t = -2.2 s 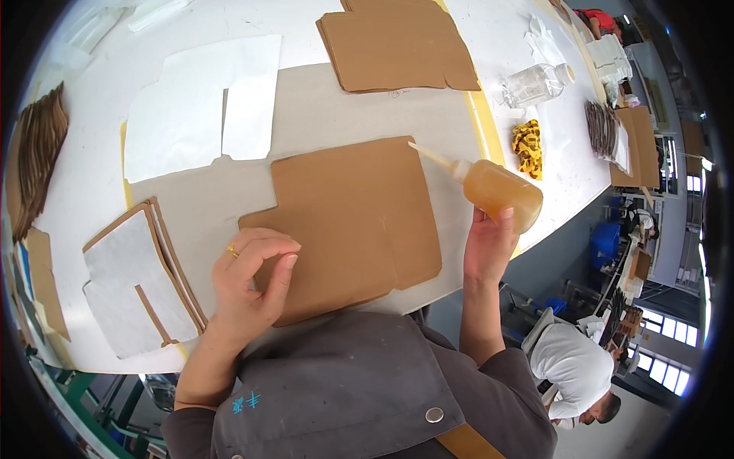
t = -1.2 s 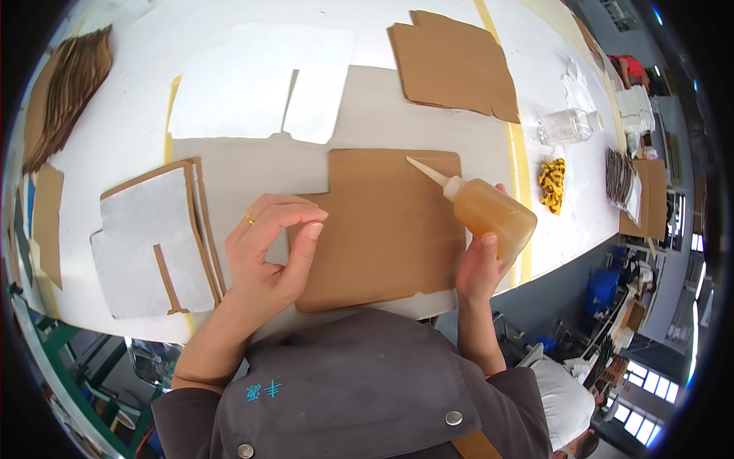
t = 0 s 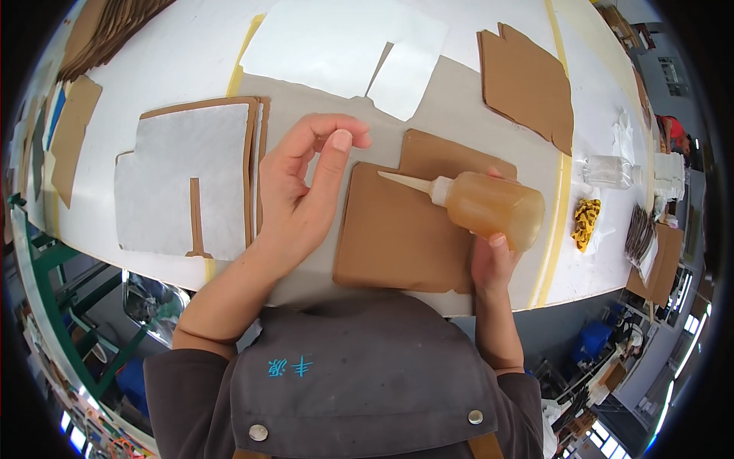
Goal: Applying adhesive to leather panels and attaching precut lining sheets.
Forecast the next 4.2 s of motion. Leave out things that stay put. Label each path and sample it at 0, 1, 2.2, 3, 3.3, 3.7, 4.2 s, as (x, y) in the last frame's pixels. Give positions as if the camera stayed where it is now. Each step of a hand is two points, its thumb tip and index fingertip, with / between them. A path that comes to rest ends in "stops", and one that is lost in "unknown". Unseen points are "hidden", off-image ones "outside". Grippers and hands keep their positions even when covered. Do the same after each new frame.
amber glue squeeze bottle: (490, 208) (583, 198) (559, 267) (563, 227) (550, 255) (545, 257) (527, 307)
left hand: (345, 135)/(361, 128) (289, 268)/(297, 257) (280, 261)/(290, 252) (284, 262)/(292, 252) (284, 263)/(292, 254) (287, 264)/(295, 255) (293, 266)/(301, 257)
right hand: (495, 234)/(507, 178) (606, 210)/(594, 181) (574, 276)/(560, 236) (578, 251)/(570, 190) (565, 274)/(548, 218) (551, 272)/(561, 230) (528, 327)/(542, 277)

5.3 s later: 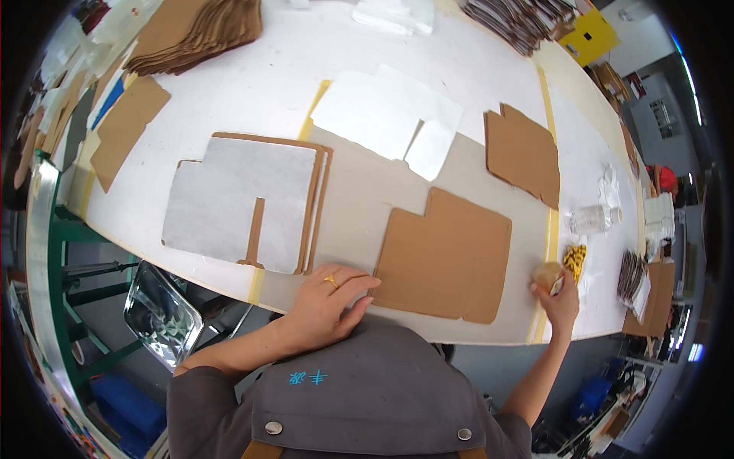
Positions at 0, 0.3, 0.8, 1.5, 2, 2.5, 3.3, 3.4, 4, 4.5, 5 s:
amber glue squeeze bottle: (548, 278) (564, 277) stops
white precut lining sheet: (388, 118) (388, 118) (392, 101) (454, 114) (405, 119) (402, 117) (439, 10) (449, 9) (408, 112) (399, 116) (399, 117)
left hand: (364, 299)/(375, 283) (366, 206)/(372, 188) (380, 160)/(382, 153) (380, 119)/(375, 75) (346, 128)/(375, 109) (361, 133)/(367, 120) (387, 2)/outside (391, 14)/outside (357, 110)/(349, 115) (354, 123)/(333, 122) (349, 134)/(323, 115)
right hand: (536, 290)/(563, 271) (485, 209)/(500, 180) (382, 134)/(385, 131) (506, 110)/(490, 98) (456, 171)/(448, 160) (450, 155)/(443, 147) (513, 33)/(508, 38) (526, 50)/(522, 50) (474, 148)/(476, 155) (453, 157)/(466, 158) (456, 162)/(464, 152)

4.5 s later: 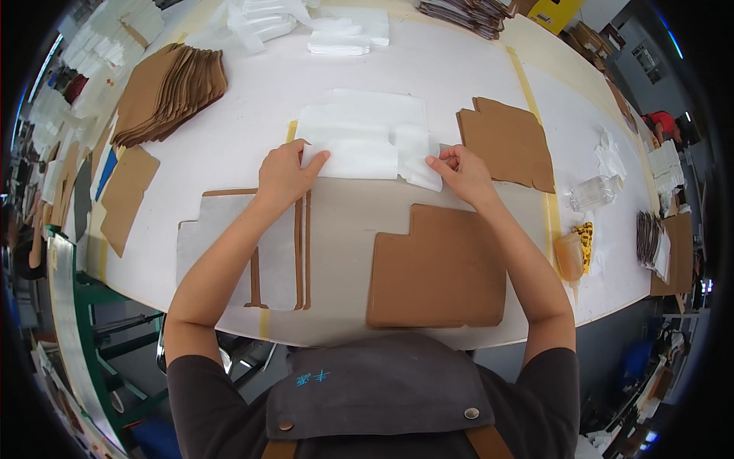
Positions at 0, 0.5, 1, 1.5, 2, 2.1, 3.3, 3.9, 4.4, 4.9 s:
white precut lining sheet: (367, 138) (369, 137) (366, 137) (426, 265) (428, 257) (428, 259) (418, 266) (432, 264) (431, 263) (436, 261)
left hand: (325, 157)/(306, 159) (323, 167)/(297, 153) (324, 162)/(307, 145) (380, 284)/(396, 270) (382, 261)/(387, 242) (383, 262)/(389, 243) (381, 268)/(385, 250) (378, 271)/(387, 251) (394, 264)/(398, 231) (452, 266)/(463, 234)
right hand: (429, 165)/(443, 161) (433, 169)/(441, 156) (440, 166)/(433, 144) (500, 283)/(497, 261) (498, 263)/(494, 239) (498, 263)/(495, 239) (495, 265)/(494, 244) (497, 269)/(497, 244) (497, 267)/(496, 243) (492, 266)/(493, 245)

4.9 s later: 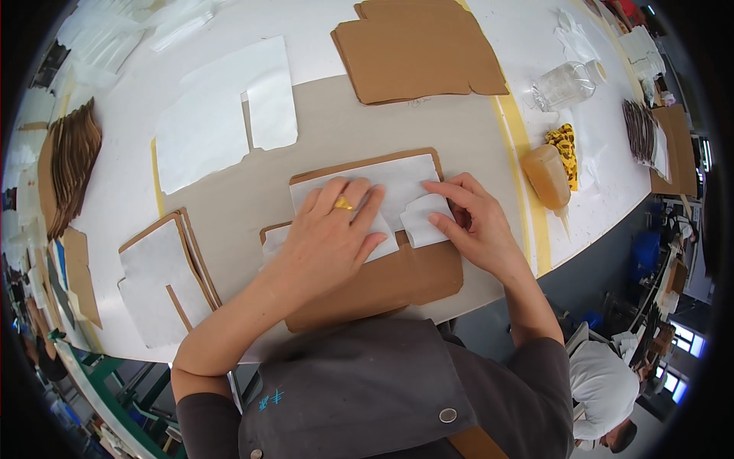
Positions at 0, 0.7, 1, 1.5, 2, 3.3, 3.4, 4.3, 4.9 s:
brown leather panel: (378, 281) (378, 281) (378, 281) (378, 281) (378, 281) (378, 281) (378, 281) (378, 281) (405, 252)
white precut lining sheet: (384, 207) (393, 219) (385, 225) (386, 224) (375, 219) (375, 219) (375, 219) (375, 219) (366, 227)
left hand: (375, 234)/(377, 189) (406, 196)/(424, 166) (413, 206)/(423, 164) (415, 206)/(426, 163) (415, 186)/(421, 137) (296, 334)/(319, 315) (289, 338)/(310, 317) (297, 183)/(292, 162) (296, 179)/(301, 174)
right hand: (434, 218)/(429, 188) (463, 260)/(468, 256) (455, 284)/(459, 285) (453, 286)/(457, 290) (464, 280)/(457, 268) (387, 326)/(354, 315) (398, 336)/(365, 328) (357, 170)/(348, 142) (401, 160)/(396, 136)

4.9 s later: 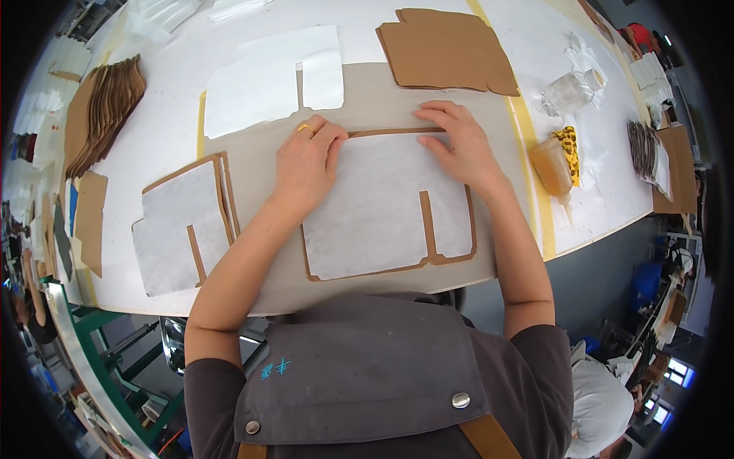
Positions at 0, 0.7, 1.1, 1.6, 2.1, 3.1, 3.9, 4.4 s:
amber glue squeeze bottle: (552, 168) (552, 168) (552, 168) (552, 168) (565, 161) (531, 196) (498, 187) (444, 153)
brown leather panel: (425, 211) (426, 211) (224, 231) (191, 237) stops
white precut lining sheet: (385, 204) (399, 204) (200, 229) (185, 228) stops
left hand: (334, 140)/(339, 136) (318, 218)/(314, 187) (131, 233)/(124, 213) (158, 222)/(142, 203) (323, 195)/(327, 169) (300, 193)/(308, 176) (307, 194)/(310, 178) (302, 189)/(306, 170)
right hand: (426, 137)/(423, 116) (460, 184)/(454, 178) (243, 199)/(245, 187) (505, 143)/(525, 112) (569, 151)/(555, 145) (528, 203)/(535, 191) (487, 197)/(504, 180) (431, 173)/(451, 146)

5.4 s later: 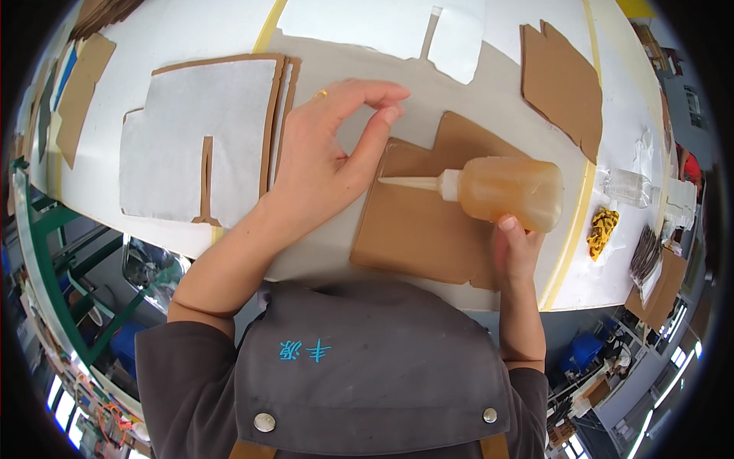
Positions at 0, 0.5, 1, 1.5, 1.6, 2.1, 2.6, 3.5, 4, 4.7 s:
amber glue squeeze bottle: (506, 192) (579, 208) (601, 181) (577, 235) (568, 258) (542, 280) (562, 246) (539, 276) (496, 309) (578, 243)
left hand: (383, 112)/(399, 97) (330, 180)/(347, 152) (296, 238)/(307, 220) (289, 235)/(302, 217) (290, 235)/(304, 217) (295, 235)/(309, 219) (296, 237)/(310, 222) (304, 239)/(317, 227) (318, 244)/(336, 237) (336, 257)/(350, 249)
right hand: (498, 217)/(511, 177) (596, 231)/(584, 195) (616, 188)/(604, 171) (590, 242)/(583, 222) (577, 265)/(574, 245) (544, 301)/(557, 267) (560, 266)/(574, 231) (538, 290)/(552, 261) (485, 340)/(514, 289) (563, 251)/(583, 240)

